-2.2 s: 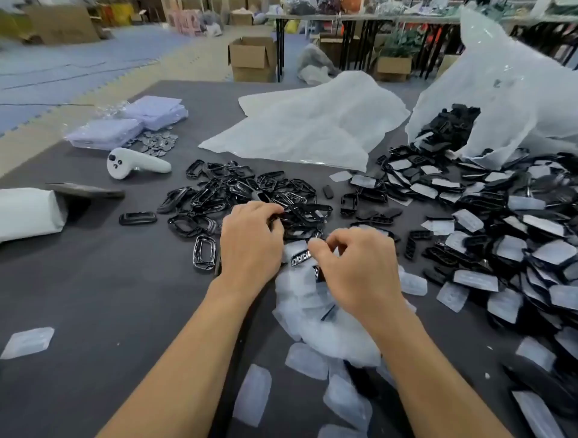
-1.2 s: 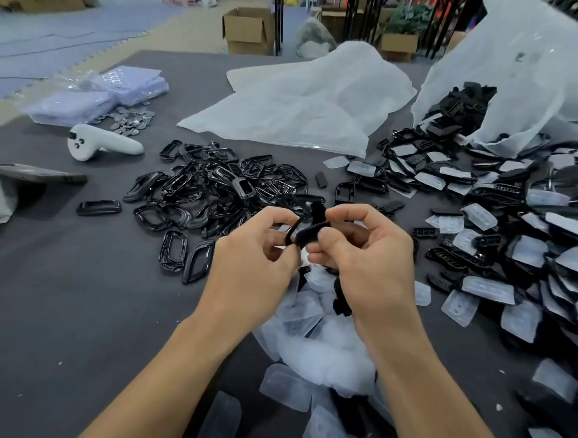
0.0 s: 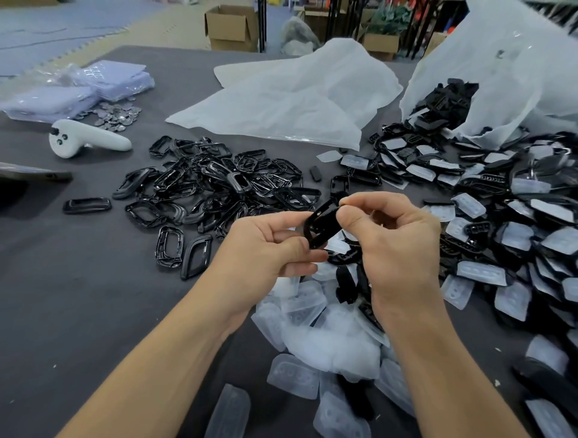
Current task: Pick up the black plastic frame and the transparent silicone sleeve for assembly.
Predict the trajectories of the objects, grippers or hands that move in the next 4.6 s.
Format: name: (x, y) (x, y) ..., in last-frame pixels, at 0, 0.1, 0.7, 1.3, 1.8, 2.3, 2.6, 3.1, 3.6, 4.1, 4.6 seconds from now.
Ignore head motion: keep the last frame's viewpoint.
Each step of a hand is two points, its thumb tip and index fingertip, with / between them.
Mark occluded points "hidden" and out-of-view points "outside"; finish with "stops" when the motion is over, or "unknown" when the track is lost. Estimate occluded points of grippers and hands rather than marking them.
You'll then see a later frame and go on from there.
black plastic frame: (323, 223) (325, 226) (320, 227) (309, 237) (312, 235) (293, 221) (306, 217) (246, 222) (240, 218) (279, 261) (276, 256)
black plastic insert: (325, 225) (326, 227) (320, 228) (309, 237) (312, 235) (293, 221) (306, 217) (246, 222) (240, 218) (279, 261) (276, 256)
translucent silicone sleeve: hidden hidden hidden hidden hidden hidden hidden hidden hidden (318, 225) (301, 230)
left hand: (305, 243)/(319, 217) (308, 248)/(328, 222) (301, 253)/(324, 223) (290, 236)/(307, 224) (319, 248)/(323, 218) (316, 235)/(300, 212) (304, 216)/(296, 210) (247, 221)/(253, 204) (239, 217)/(247, 200) (276, 257)/(288, 237) (279, 248)/(289, 234)
right hand: (339, 210)/(342, 201) (340, 211)/(343, 202) (332, 217)/(331, 218) (315, 232)/(316, 221) (306, 231)/(296, 236) (296, 235)/(292, 239) (314, 229)/(306, 236) (302, 249)/(294, 226) (284, 264)/(274, 267) (317, 226)/(307, 238) (297, 246)/(300, 238)

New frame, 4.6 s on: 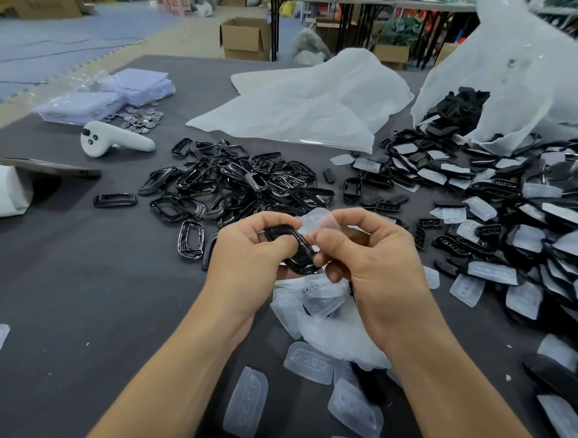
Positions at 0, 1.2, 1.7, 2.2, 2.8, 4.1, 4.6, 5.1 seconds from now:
black plastic frame: (293, 248) (312, 244) (316, 241) (311, 235) (312, 236) (316, 244) (314, 248) (315, 250)
translucent silicone sleeve: (318, 224) (312, 237) (311, 239) (309, 234) (311, 235) (312, 244) (312, 248) (315, 250)
left hand: (295, 242)/(307, 227) (286, 235)/(313, 222) (290, 238)/(317, 220) (299, 245)/(312, 212) (298, 234)/(316, 225) (301, 247)/(316, 237) (301, 236)/(309, 235) (306, 234)/(314, 233)
right hand: (313, 239)/(317, 231) (315, 227)/(312, 230) (305, 232)/(313, 237) (318, 225)/(332, 217) (320, 231)/(320, 230) (317, 239)/(314, 230) (319, 242)/(306, 235) (327, 236)/(314, 237)

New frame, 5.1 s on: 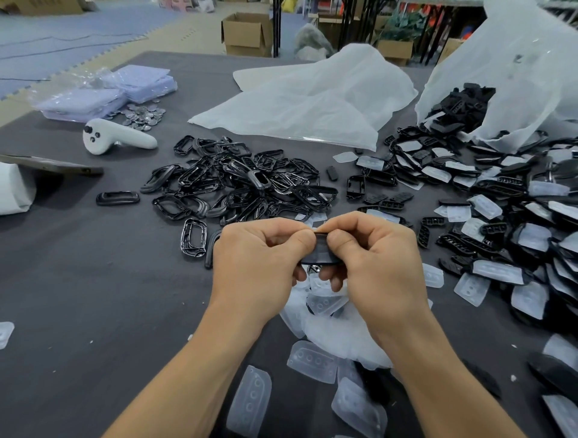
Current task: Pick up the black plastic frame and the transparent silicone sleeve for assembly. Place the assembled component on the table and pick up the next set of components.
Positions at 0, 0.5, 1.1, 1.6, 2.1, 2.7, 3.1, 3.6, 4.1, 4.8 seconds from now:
black plastic frame: (320, 248) (317, 243) (317, 244) (315, 251) (318, 247) (327, 254) (405, 251) (454, 258) (502, 265) (502, 265)
translucent silicone sleeve: (320, 248) (316, 243) (314, 244) (313, 251) (316, 247) (325, 254) (404, 249) (454, 256) (502, 263) (502, 263)
left hand: (310, 233)/(319, 232) (308, 234)/(313, 232) (296, 254)/(307, 249) (305, 237)/(314, 242) (309, 230)/(315, 241) (309, 257)/(326, 253) (331, 242)/(337, 238) (315, 253)/(326, 250) (312, 273)/(330, 277) (258, 223)/(262, 198)
right hand: (332, 235)/(318, 236) (319, 252)/(311, 231) (318, 239)/(315, 232) (320, 241)/(314, 241) (323, 252)/(315, 230) (315, 272)/(307, 236) (408, 264)/(387, 231) (468, 264)/(440, 220) (401, 253)/(375, 215) (414, 205)/(427, 181)

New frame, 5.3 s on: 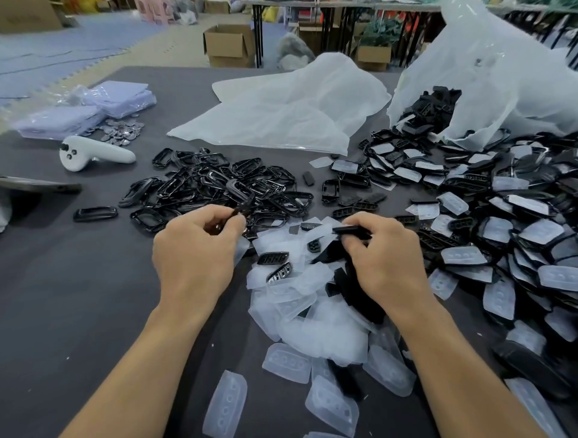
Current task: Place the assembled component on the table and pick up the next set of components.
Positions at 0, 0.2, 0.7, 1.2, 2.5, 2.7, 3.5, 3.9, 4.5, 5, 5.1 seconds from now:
black plastic frame: (226, 219) (258, 231) (273, 229) (280, 227) (294, 248) (294, 246) (272, 219) (294, 234) (302, 250) stops
black plastic insert: (352, 232) (352, 223) (310, 220) (300, 228) (302, 241) (297, 245) (302, 238) (299, 232) (303, 248) stops
left hand: (241, 213)/(242, 216) (259, 220)/(260, 227) (268, 232)/(277, 225) (274, 251)/(283, 226) (268, 250)/(282, 230) (272, 248)/(283, 228) (240, 220)/(253, 211) (270, 236)/(270, 226) (288, 254)/(292, 236) (291, 264)/(303, 237) (294, 260)/(304, 238)
right hand: (346, 233)/(338, 228) (336, 223)/(338, 239) (317, 229)/(317, 227) (312, 235)/(298, 230) (307, 241)/(315, 233) (302, 248)/(307, 236) (322, 237)/(306, 230) (316, 245)/(309, 232) (319, 248)/(306, 236) (316, 246)/(305, 236) (312, 249)/(302, 240)

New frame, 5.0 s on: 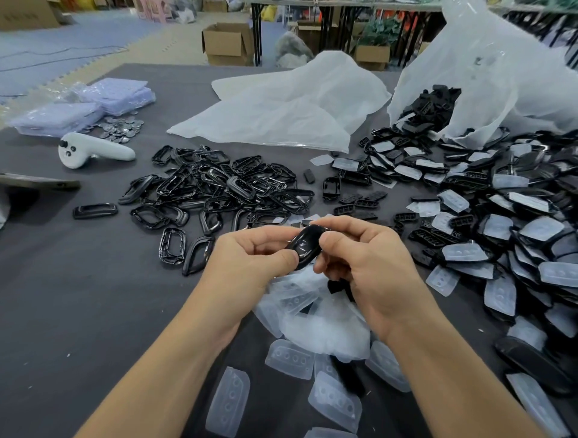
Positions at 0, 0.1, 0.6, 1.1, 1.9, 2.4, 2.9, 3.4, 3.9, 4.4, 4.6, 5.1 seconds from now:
black plastic frame: (306, 246) (305, 244) (307, 253) (283, 233) (309, 248) (310, 254) (287, 250) (263, 244) (269, 245) (271, 243) (269, 242) (264, 237)
black plastic insert: (307, 245) (306, 243) (307, 252) (283, 233) (309, 246) (310, 252) (287, 248) (263, 242) (269, 243) (271, 241) (269, 240) (264, 235)
translucent silicone sleeve: hidden hidden hidden hidden hidden hidden hidden hidden (306, 248) (320, 246) (315, 248) (308, 245)
left hand: (294, 259)/(307, 232) (297, 256)/(308, 233) (304, 254)/(311, 247) (274, 233)/(280, 232) (302, 255)/(304, 239) (308, 249)/(308, 234) (295, 252)/(289, 228) (266, 250)/(271, 222) (272, 248)/(276, 221) (279, 245)/(279, 220) (276, 245)/(274, 217) (275, 244)/(276, 212)
right hand: (319, 241)/(308, 231) (316, 245)/(306, 235) (318, 242)/(311, 242) (298, 231)/(295, 234) (311, 246)/(312, 237) (310, 241)/(312, 240) (314, 229)/(304, 242) (296, 254)/(294, 255) (318, 247)/(310, 233) (323, 280)/(305, 232) (332, 289)/(300, 230) (316, 256)/(307, 235)

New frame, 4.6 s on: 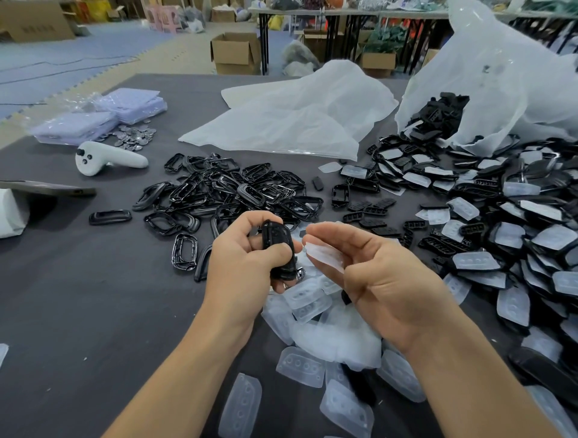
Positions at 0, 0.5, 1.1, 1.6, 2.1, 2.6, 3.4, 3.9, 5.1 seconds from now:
black plastic frame: (279, 250) (275, 245) (290, 252) (301, 258) (318, 262) (321, 266) (312, 259) (309, 265) (317, 246)
black plastic insert: (279, 248) (275, 243) (290, 249) (300, 250) hidden hidden hidden hidden hidden
translucent silicone sleeve: (325, 256) (317, 253) (321, 243) (317, 263) (316, 262) (320, 263) (311, 255) (308, 262) (315, 245)
left hand: (286, 253)/(285, 226) (285, 252)/(287, 221) (300, 255)/(302, 224) (307, 255)/(314, 232) (312, 271)/(327, 235) (312, 275)/(333, 242) (306, 263)/(320, 244) (306, 248)/(312, 256) (291, 238)/(294, 233)
right hand: (342, 297)/(310, 239) (326, 264)/(317, 243) (316, 260)/(314, 241) (318, 247)/(316, 253) (314, 248)/(320, 255) (315, 244)/(337, 247) (316, 251)/(327, 264) (314, 259)/(324, 266) (327, 249)/(321, 234)

